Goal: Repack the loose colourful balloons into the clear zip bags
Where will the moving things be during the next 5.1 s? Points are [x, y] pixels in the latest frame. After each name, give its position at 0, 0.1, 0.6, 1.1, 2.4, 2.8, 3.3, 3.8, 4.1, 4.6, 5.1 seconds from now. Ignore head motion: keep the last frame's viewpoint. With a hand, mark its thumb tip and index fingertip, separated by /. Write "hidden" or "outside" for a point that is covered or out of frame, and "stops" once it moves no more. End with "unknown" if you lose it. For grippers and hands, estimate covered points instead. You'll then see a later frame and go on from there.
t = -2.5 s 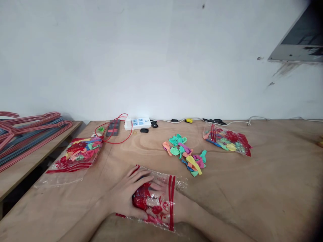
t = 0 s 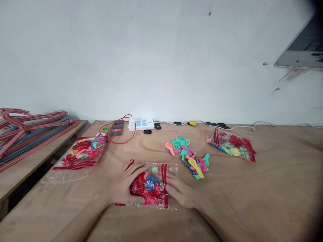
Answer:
clear zip bag with red print: [147, 186] [148, 188] [147, 191] [155, 206] [136, 170] [136, 171] [137, 172] [139, 171] [135, 171] [135, 173] [139, 176]
purple balloon: [176, 150] [176, 150] [176, 150] [176, 150] [176, 150] [176, 150] [176, 151] [172, 151] [148, 176] [159, 167] [150, 183]
pale green balloon: [154, 170] [150, 176] [147, 182] hidden hidden hidden hidden hidden hidden hidden hidden
left hand: [144, 203]/[149, 168] [144, 205]/[150, 169] [144, 210]/[152, 171] [150, 222]/[159, 180] [133, 179]/[135, 156] [135, 181]/[137, 157] [136, 183]/[138, 158] [139, 181]/[140, 156] [148, 194]/[146, 163] [149, 191]/[149, 160] [151, 196]/[155, 171]
right hand: [163, 189]/[153, 178] [163, 195]/[150, 183] [161, 202]/[146, 192] [151, 209]/[140, 196] [185, 155]/[186, 150] [184, 152]/[182, 144] [178, 157]/[177, 152] [175, 162]/[171, 150] [157, 199]/[150, 175] [165, 174]/[158, 164] [160, 184]/[152, 180]

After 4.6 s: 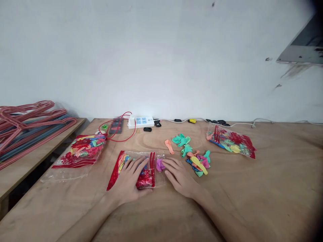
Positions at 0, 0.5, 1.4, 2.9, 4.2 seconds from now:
clear zip bag with red print: [136, 171] [140, 174] [130, 163] [135, 165] [146, 175]
purple balloon: [160, 165] [151, 180] hidden hidden hidden
mint green balloon: [176, 140] [176, 140] [176, 140] [174, 138] [146, 167]
left hand: [150, 189]/[150, 158] [152, 194]/[156, 169] [141, 177]/[142, 157] [131, 168]/[132, 152] [143, 178]/[143, 159]
right hand: [166, 172]/[159, 162] [161, 182]/[153, 177] [193, 151]/[190, 150] [178, 142]/[174, 139] [159, 179]/[149, 171]

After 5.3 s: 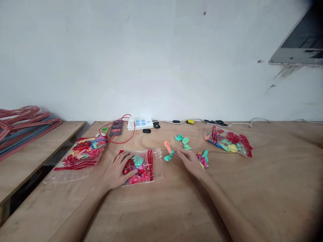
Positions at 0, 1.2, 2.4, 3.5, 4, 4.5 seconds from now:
clear zip bag with red print: [138, 167] [138, 167] [138, 168] [151, 177] [140, 165] [140, 166]
orange balloons: [168, 147] [168, 147] [163, 160] [150, 168] [140, 157] [140, 157]
left hand: [135, 170]/[134, 154] [134, 170]/[134, 155] [135, 171]/[134, 155] [146, 185]/[146, 161] [136, 172]/[135, 153] [136, 172]/[135, 153]
right hand: [178, 152]/[172, 150] [182, 148]/[181, 148] [173, 154]/[165, 155] [169, 153]/[157, 161] [181, 150]/[177, 147] [179, 143]/[175, 142]

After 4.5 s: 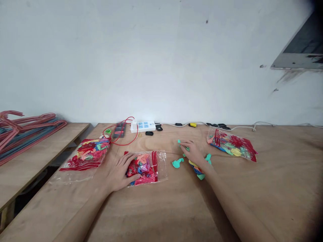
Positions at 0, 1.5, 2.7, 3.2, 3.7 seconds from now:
clear zip bag with red print: [143, 168] [143, 168] [161, 200] [146, 171] [139, 164]
teal green balloons: [177, 163] [174, 157] hidden [144, 161] hidden
left hand: [139, 174]/[138, 155] [139, 175]/[138, 156] [157, 212]/[163, 179] [143, 179]/[143, 157] [136, 172]/[134, 154]
right hand: [182, 146]/[177, 145] [179, 167]/[172, 163] [156, 191]/[147, 185] [166, 174]/[160, 165] [193, 159]/[195, 162]

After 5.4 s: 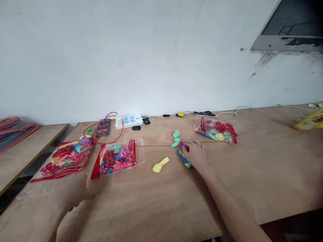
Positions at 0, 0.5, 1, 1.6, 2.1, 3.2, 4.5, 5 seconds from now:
clear zip bag with red print: [118, 159] [118, 159] [118, 159] [118, 159] [118, 159] [118, 159] [118, 159] [134, 165]
light green balloon: [176, 143] [174, 143] [151, 163] [139, 176] [144, 185] [145, 189] [149, 169] [150, 159]
light green balloon: [176, 134] [176, 134] [176, 134] [176, 134] [145, 164] [143, 177] [143, 165] [149, 157]
left hand: [95, 191]/[84, 195] [131, 181]/[131, 184] [141, 179]/[140, 165] [142, 179]/[140, 184] [136, 177]/[137, 173] [141, 179]/[142, 173] [120, 162]/[119, 154] [127, 170]/[123, 151]
right hand: [185, 146]/[182, 146] [175, 148]/[173, 145] [158, 168]/[148, 164] [173, 148]/[172, 143] [158, 166]/[152, 164] [147, 181]/[152, 183] [158, 159]/[146, 162] [156, 167]/[147, 160]

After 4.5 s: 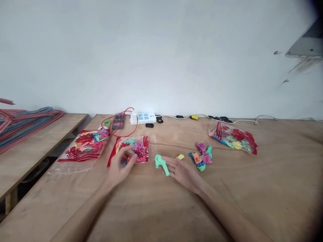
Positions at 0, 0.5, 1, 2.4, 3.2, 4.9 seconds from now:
clear zip bag with red print: [132, 151] [146, 160] [154, 167] [142, 154] [142, 154] [146, 160]
light green balloon: [163, 166] [164, 157] hidden hidden hidden hidden
light green balloon: [159, 161] [164, 155] hidden hidden hidden hidden
left hand: [136, 155]/[135, 147] [140, 164]/[138, 145] [148, 175]/[146, 150] [136, 159]/[132, 143] [136, 159]/[131, 143] [142, 168]/[138, 146]
right hand: [174, 158]/[160, 159] [170, 165]/[161, 157] unknown

